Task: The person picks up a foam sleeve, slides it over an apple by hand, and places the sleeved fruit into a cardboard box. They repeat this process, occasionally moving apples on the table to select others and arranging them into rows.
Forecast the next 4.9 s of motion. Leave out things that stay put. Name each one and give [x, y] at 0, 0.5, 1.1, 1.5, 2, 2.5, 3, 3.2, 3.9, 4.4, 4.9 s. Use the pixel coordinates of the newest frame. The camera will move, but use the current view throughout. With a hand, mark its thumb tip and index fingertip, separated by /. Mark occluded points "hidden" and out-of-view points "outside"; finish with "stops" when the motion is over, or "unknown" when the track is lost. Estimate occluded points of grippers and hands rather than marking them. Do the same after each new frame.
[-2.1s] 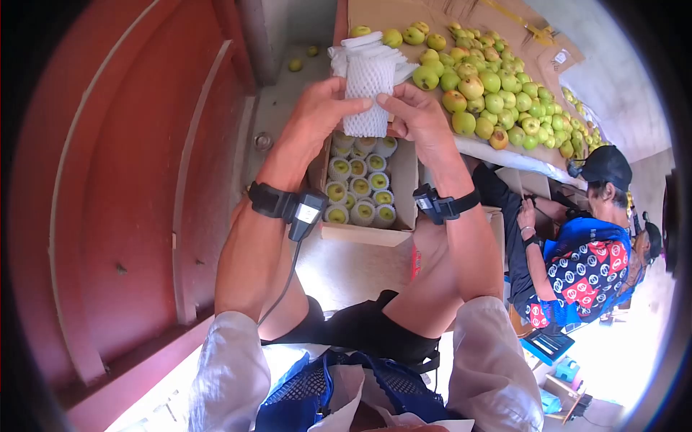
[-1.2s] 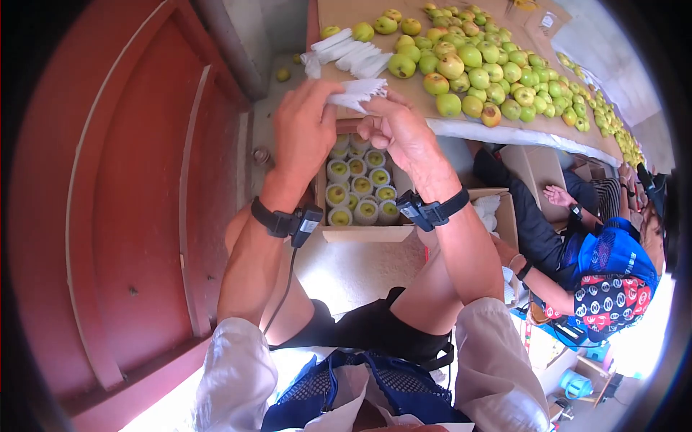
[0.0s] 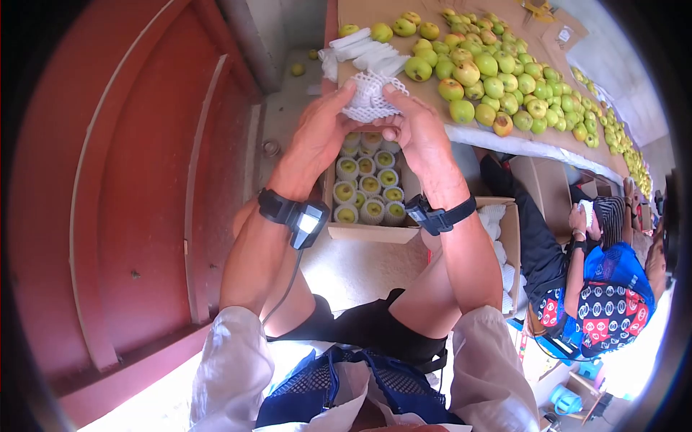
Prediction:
white foam net sleeve: [371, 97] [390, 94] [387, 101] [386, 107] [387, 104] [369, 106] [349, 100] [349, 97] [375, 104] [380, 120] [365, 118]
left hand: [349, 83]/[370, 82] [368, 101]/[373, 97] [361, 92]/[375, 88] [368, 98]/[367, 94] [370, 106]/[360, 92] [351, 107]/[353, 100] [337, 95]/[346, 86] [340, 98]/[349, 87] [351, 107]/[352, 96] [350, 97]/[369, 97] [345, 91]/[363, 94]
right hand: [391, 90]/[378, 94] [417, 85]/[403, 84] [414, 89]/[398, 89] [407, 95]/[391, 92] [403, 95]/[394, 91] [379, 104]/[379, 95] [373, 110]/[373, 101] [361, 115]/[369, 102] [400, 97]/[385, 88] [401, 104]/[383, 100] [385, 111]/[371, 109]

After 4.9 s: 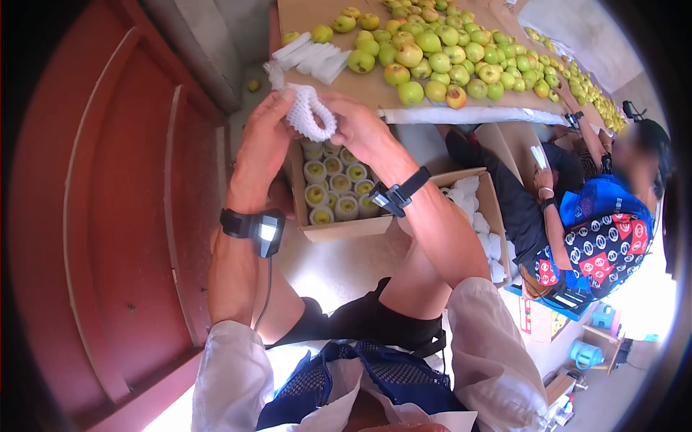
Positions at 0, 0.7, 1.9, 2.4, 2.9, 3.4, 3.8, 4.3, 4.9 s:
white foam net sleeve: [309, 113] [266, 99] [277, 87] [278, 94] [279, 96] [279, 101] [279, 103] [316, 98] [316, 102]
green apple: [410, 93] [410, 93] [414, 96] [388, 91] [340, 90] [341, 96] [338, 96] [339, 102] [336, 102]
left hand: [284, 93]/[303, 92] [244, 82]/[258, 78] [251, 74]/[264, 68] [254, 80]/[267, 73] [259, 84]/[272, 75] [259, 87]/[273, 77] [261, 89]/[272, 80] [297, 86]/[306, 75] [298, 91]/[308, 83]
right hand: [327, 102]/[315, 104] [422, 68]/[431, 68] [407, 112]/[419, 91] [382, 104]/[396, 82] [337, 103]/[351, 76] [338, 110]/[350, 78] [335, 109]/[349, 81] [335, 116]/[346, 82] [341, 114]/[344, 81]

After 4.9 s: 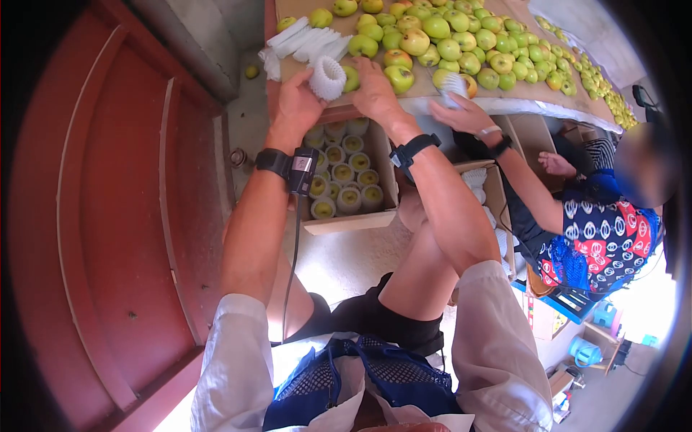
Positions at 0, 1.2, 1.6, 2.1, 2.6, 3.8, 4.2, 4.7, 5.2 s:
white foam net sleeve: [328, 79] [327, 79] [335, 104] [339, 95] [343, 74] [328, 85] [331, 88] [333, 83] [329, 75]
green apple: [349, 78] [342, 71] [342, 71] [342, 71] [342, 71] [319, 76] [322, 76] [323, 68] [320, 55]
left hand: [309, 67]/[319, 60] [306, 68]/[321, 61] [323, 88]/[335, 91] [325, 81]/[336, 84] [322, 64]/[324, 67] [303, 77]/[302, 78] [305, 79]/[304, 81] [308, 72]/[313, 73] [301, 62]/[303, 66]
right hand: [354, 92]/[357, 58] [352, 68]/[346, 64] [349, 83]/[337, 92] [353, 85]/[348, 82] [354, 57]/[363, 53] [341, 62]/[348, 62] [342, 67]/[342, 75] [349, 54]/[345, 57] [350, 47]/[343, 46]

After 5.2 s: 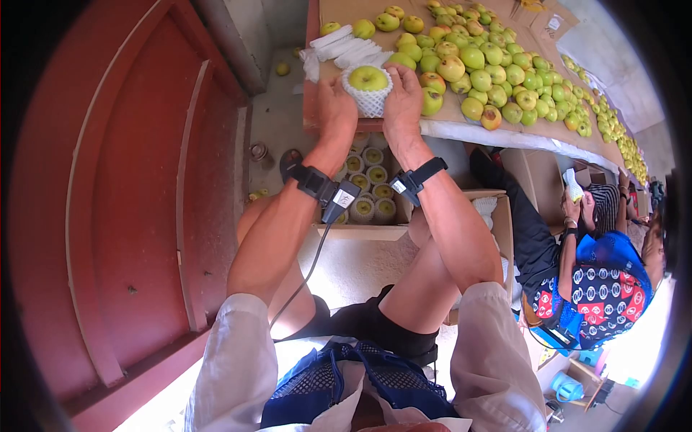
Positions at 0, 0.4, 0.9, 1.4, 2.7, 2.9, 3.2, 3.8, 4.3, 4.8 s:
white foam net sleeve: [368, 95] [376, 92] [380, 94] [360, 95] [351, 168] [359, 158] [358, 158] [367, 157] [359, 152] [341, 153]
green apple: [368, 81] [377, 78] [383, 83] [359, 85] [349, 165] [359, 156] [359, 155] [372, 155] [362, 150] [342, 151]
left hand: [341, 77]/[342, 80] [355, 66]/[361, 69] [369, 79]/[374, 80] [343, 78]/[349, 80] [295, 138]/[290, 141] [299, 170]/[296, 168] [334, 189]/[331, 189] [348, 173]/[346, 159] [346, 174]/[344, 164] [346, 168]/[347, 166]
right hand: [392, 69]/[385, 67] [399, 65]/[390, 63] [416, 64]/[409, 65] [391, 71]/[383, 71] [348, 171]/[355, 149] [353, 160]/[366, 142] [352, 161]/[364, 156] [362, 157]/[375, 153] [355, 156]/[369, 147] [338, 160]/[349, 145]

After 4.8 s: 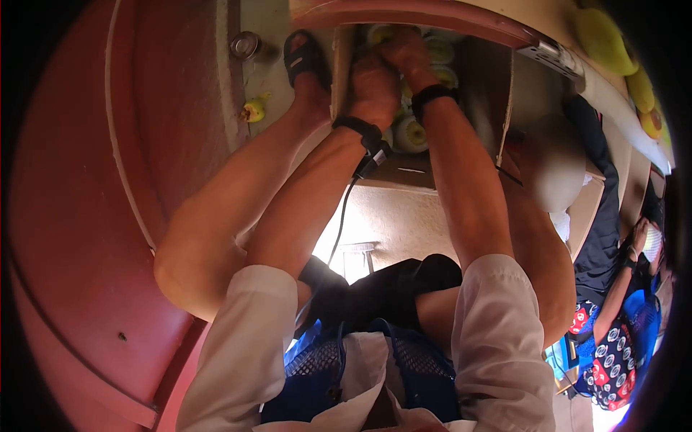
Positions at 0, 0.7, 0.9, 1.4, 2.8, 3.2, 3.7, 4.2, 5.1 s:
left hand: [386, 66]/[389, 61] [391, 86]/[379, 64] [389, 88]/[375, 62] [386, 87]/[377, 51] [437, 377]/[434, 335] unknown
right hand: [373, 48]/[392, 26] [385, 40]/[386, 26] [376, 35]/[379, 25] [374, 40]/[383, 27] [423, 65]/[432, 55] unknown

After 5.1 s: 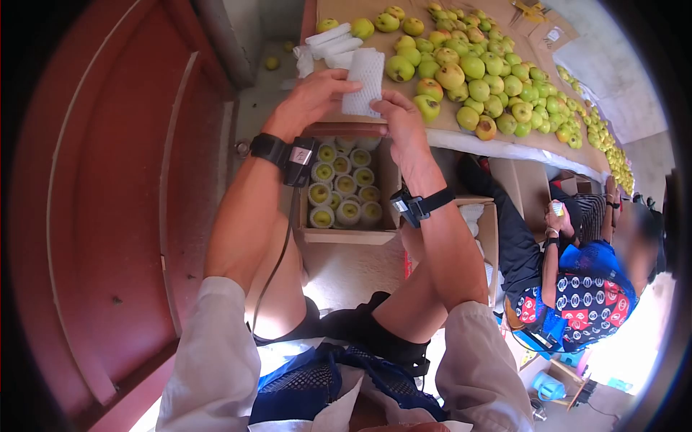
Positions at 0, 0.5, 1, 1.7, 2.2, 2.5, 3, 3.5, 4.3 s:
white foam net sleeve: [363, 83] [357, 90] [349, 82] [381, 92] [368, 92] [357, 100] [361, 109] [375, 112] [374, 106]
left hand: [359, 81]/[365, 78] [345, 83]/[348, 81] [336, 88]/[335, 76] [355, 115]/[360, 83] [358, 109]/[359, 82] [346, 105]/[352, 86] [333, 95]/[345, 82] [354, 115]/[362, 102] [354, 95]/[367, 90]
right hand: [373, 100]/[372, 93] [372, 90]/[373, 89] [372, 82]/[369, 87] [393, 96]/[385, 83] [373, 115]/[380, 91] [368, 111]/[373, 94] [388, 103]/[372, 104] [414, 96]/[396, 91] [399, 98]/[386, 98]

